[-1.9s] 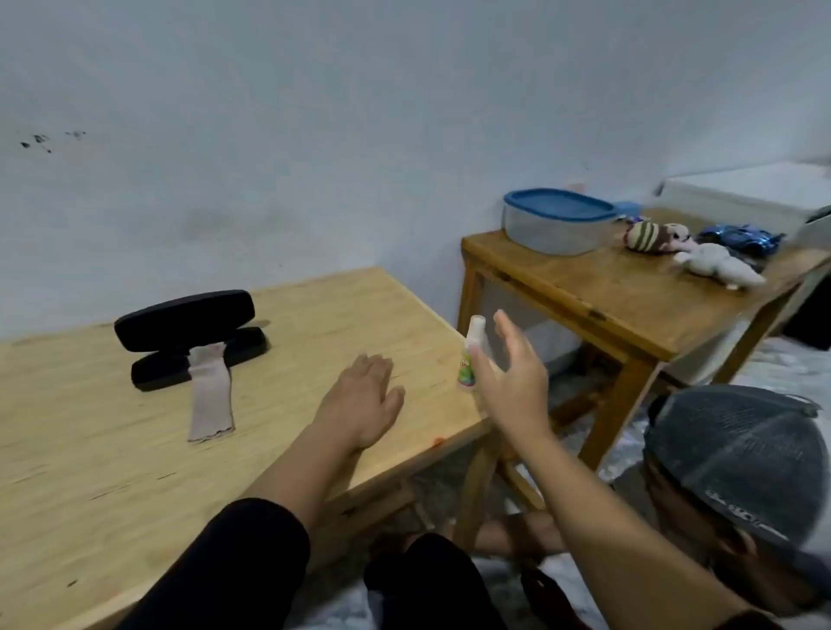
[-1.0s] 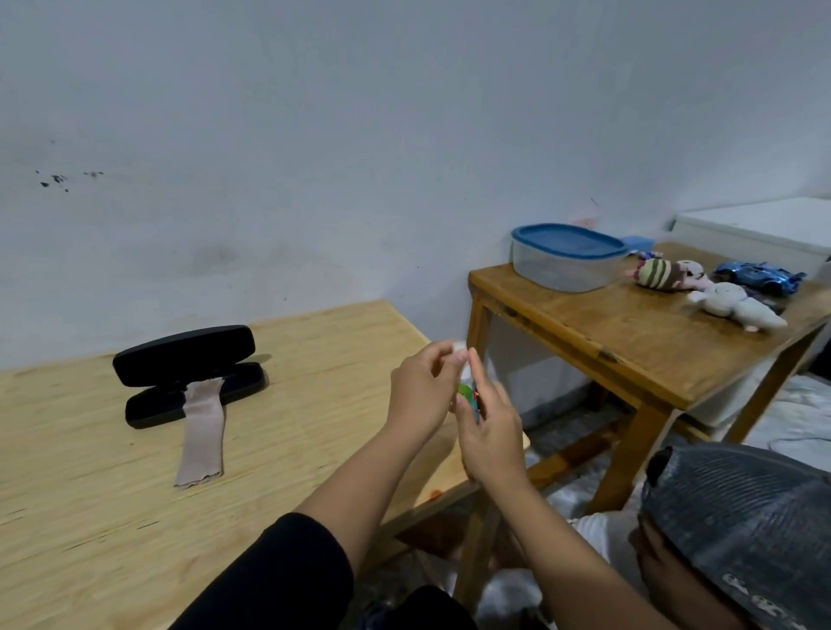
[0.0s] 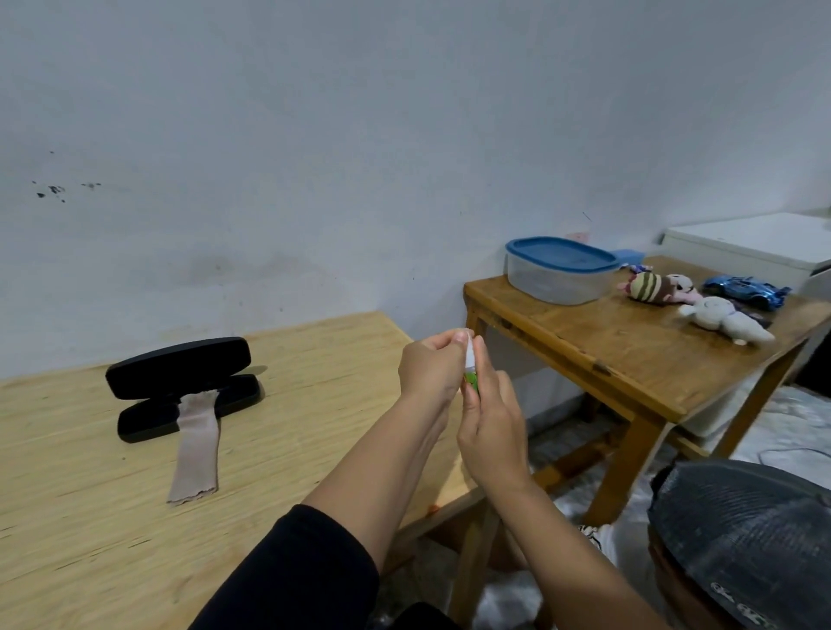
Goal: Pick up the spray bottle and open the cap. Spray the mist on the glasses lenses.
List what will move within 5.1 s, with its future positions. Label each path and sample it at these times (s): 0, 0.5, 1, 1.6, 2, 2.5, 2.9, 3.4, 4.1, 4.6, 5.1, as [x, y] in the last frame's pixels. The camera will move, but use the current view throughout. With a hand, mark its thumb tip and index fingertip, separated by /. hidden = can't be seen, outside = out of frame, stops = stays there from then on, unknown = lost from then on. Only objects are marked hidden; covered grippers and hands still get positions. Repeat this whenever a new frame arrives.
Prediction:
small spray bottle with green label: [471, 374] [478, 390] [493, 394] [443, 368] [343, 345] [107, 374] outside outside outside outside outside
small clear bottle cap: [469, 344] [417, 367] [441, 433] hidden hidden hidden hidden hidden hidden hidden hidden
left hand: [460, 336]/[471, 333] [437, 363]/[437, 360] [444, 433]/[450, 433] [371, 383]/[357, 368] [248, 359]/[224, 358] outside outside outside outside outside outside
right hand: [463, 383]/[476, 332] [463, 392]/[479, 343] [473, 392]/[490, 342] [425, 362]/[439, 311] [332, 345]/[333, 289] [84, 371]/[77, 307] outside outside outside outside outside

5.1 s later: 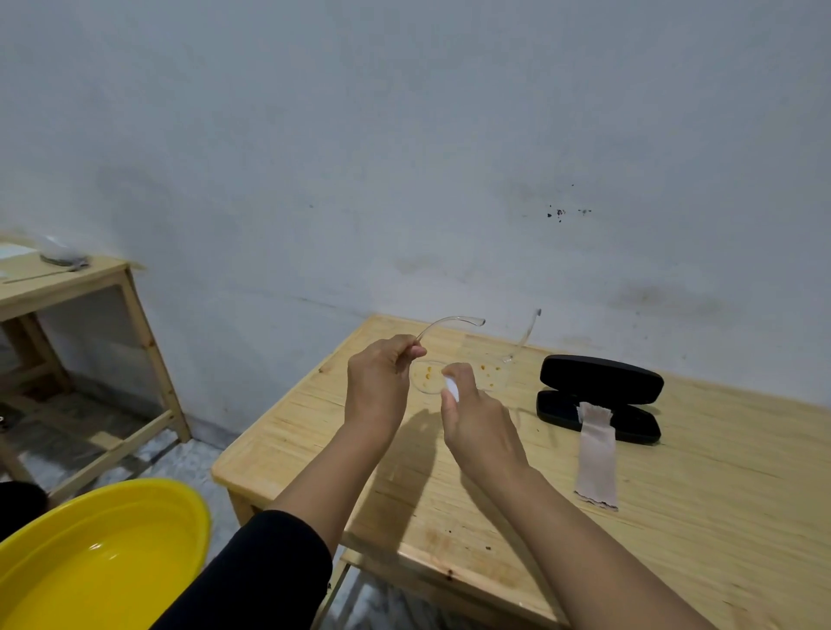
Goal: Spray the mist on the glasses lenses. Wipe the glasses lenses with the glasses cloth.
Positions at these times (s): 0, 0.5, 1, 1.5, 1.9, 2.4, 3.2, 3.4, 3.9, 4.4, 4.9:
small spray bottle with green label: [452, 392] [503, 396] [460, 405] [549, 406] [770, 458] outside outside outside outside stops
clear-framed glasses: [460, 370] [448, 337] [474, 337] [479, 341] [612, 361] [758, 427] [759, 443] [759, 440] [691, 384] [508, 371] [476, 365]
pale pink glasses cloth: [597, 453] [597, 453] [597, 453] [597, 453] [597, 453] [597, 453] [597, 453] [597, 453] [597, 453] [597, 453] [588, 467]
left hand: [407, 351]/[419, 346] [388, 325]/[399, 324] [418, 321]/[426, 318] [429, 323]/[437, 323] [560, 331]/[565, 331] [701, 380]/[710, 383] [712, 396]/[715, 397] [712, 393]/[716, 397] [641, 341]/[643, 341] [466, 339]/[471, 339] [437, 341]/[442, 340]
right hand: [445, 388]/[444, 366] [504, 361]/[499, 357] [454, 370]/[451, 368] [549, 381]/[549, 350] [779, 433]/[794, 394] outside outside outside outside [621, 432]/[613, 412] [579, 417]/[566, 407]

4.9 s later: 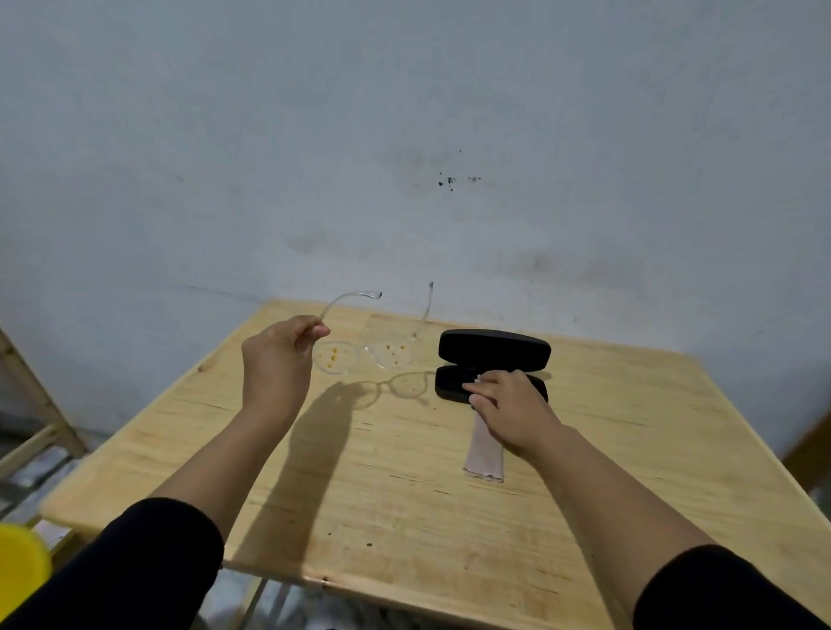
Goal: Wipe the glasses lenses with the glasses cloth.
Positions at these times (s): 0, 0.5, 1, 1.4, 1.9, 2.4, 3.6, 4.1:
clear-framed glasses: [365, 349] [375, 351] [384, 364] [392, 372] [441, 386] [456, 388] [479, 368] [470, 371]
pale pink glasses cloth: [486, 438] [487, 435] [485, 447] [476, 442] [484, 381] [487, 389] [510, 369] [505, 372]
left hand: [315, 328]/[322, 326] [327, 329]/[332, 326] [336, 338]/[342, 334] [345, 346]/[349, 343] [396, 366]/[400, 359] [410, 363]/[414, 363] [406, 370]/[430, 357] [395, 366]/[422, 357]
right hand: [473, 391]/[464, 381] [478, 392]/[477, 391] [484, 422]/[472, 401] [481, 429]/[482, 437] [486, 386]/[487, 390] [495, 390]/[499, 393] [516, 373]/[518, 355] [522, 380]/[524, 371]

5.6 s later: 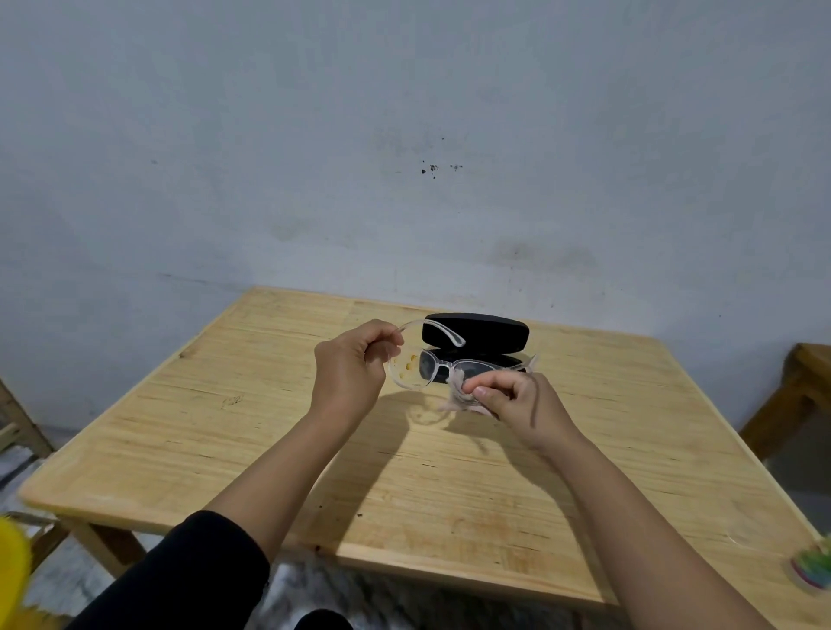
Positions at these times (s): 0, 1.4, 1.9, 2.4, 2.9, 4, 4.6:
clear-framed glasses: [444, 365] [465, 367] [471, 368] [459, 377] [473, 371] [429, 349] [466, 368]
pale pink glasses cloth: [464, 391] [494, 372] [489, 377] [470, 400] [511, 372] [483, 405] [440, 389]
left hand: [374, 348]/[401, 346] [387, 365]/[416, 358] [397, 358]/[425, 354] [387, 355]/[414, 351] [391, 366]/[423, 360] [361, 354]/[383, 344] [406, 374]/[423, 369]
right hand: [478, 390]/[462, 390] [508, 380]/[503, 361] [487, 370]/[485, 363] [477, 399]/[472, 404] [527, 376]/[521, 370] [486, 403]/[476, 398] [441, 377]/[439, 359]

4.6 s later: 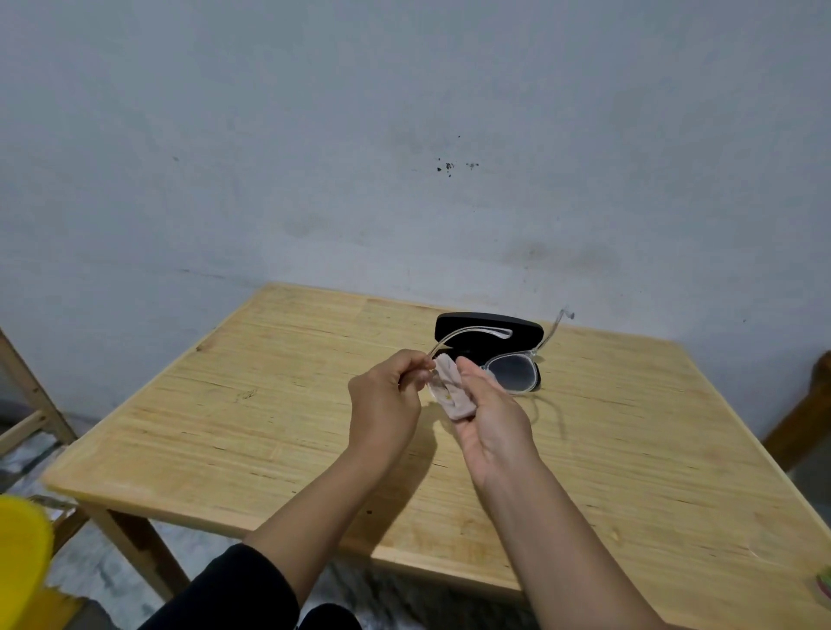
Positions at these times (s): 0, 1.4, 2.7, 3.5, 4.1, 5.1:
clear-framed glasses: [479, 368] [498, 367] [500, 364] [507, 360] [492, 367] [447, 345]
pale pink glasses cloth: [452, 388] [458, 381] [448, 394] [459, 380] [456, 395] [431, 381]
left hand: [417, 373]/[435, 368] [429, 373]/[447, 370] [423, 363]/[444, 360] [428, 378]/[451, 377] [409, 372]/[433, 370] [381, 352]/[396, 344]
right hand: [453, 377]/[451, 359] [470, 384]/[463, 364] [446, 375]/[441, 385] [460, 367]/[459, 362] [469, 387]/[458, 386] [440, 383]/[431, 368]

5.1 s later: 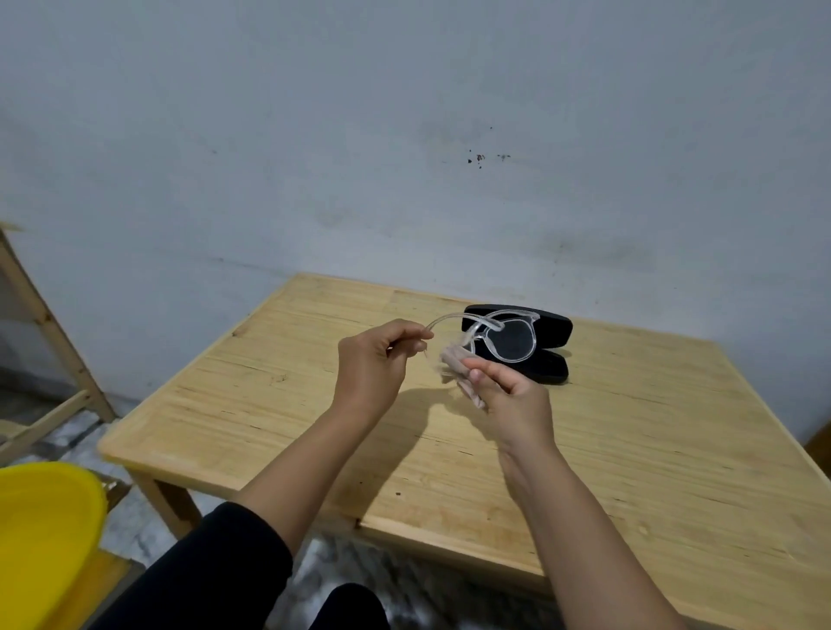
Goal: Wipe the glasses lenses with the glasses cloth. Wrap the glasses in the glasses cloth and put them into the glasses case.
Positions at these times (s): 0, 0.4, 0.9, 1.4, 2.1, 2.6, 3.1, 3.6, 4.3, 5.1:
clear-framed glasses: [478, 335] [359, 318] [307, 351] [312, 356] stops
pale pink glasses cloth: [461, 370] [471, 380] [454, 405] [453, 398] [516, 396] [516, 393] [541, 378] [533, 367] [539, 375] [534, 450]
left hand: [413, 341]/[428, 333] [298, 331]/[312, 319] [249, 372]/[263, 358] [247, 376]/[266, 350] [505, 376]/[507, 369] [528, 359]/[522, 331] [531, 312]/[537, 312] [521, 304]/[523, 312] [493, 316]/[498, 323] [468, 473]/[478, 472]
right hand: [471, 372]/[462, 357] [480, 382]/[474, 371] [461, 406]/[455, 397] [459, 398]/[453, 386] [510, 387]/[518, 364] [530, 357]/[529, 356] [558, 327]/[568, 318] [574, 316]/[571, 339] [614, 346]/[618, 348] [600, 504]/[594, 503]

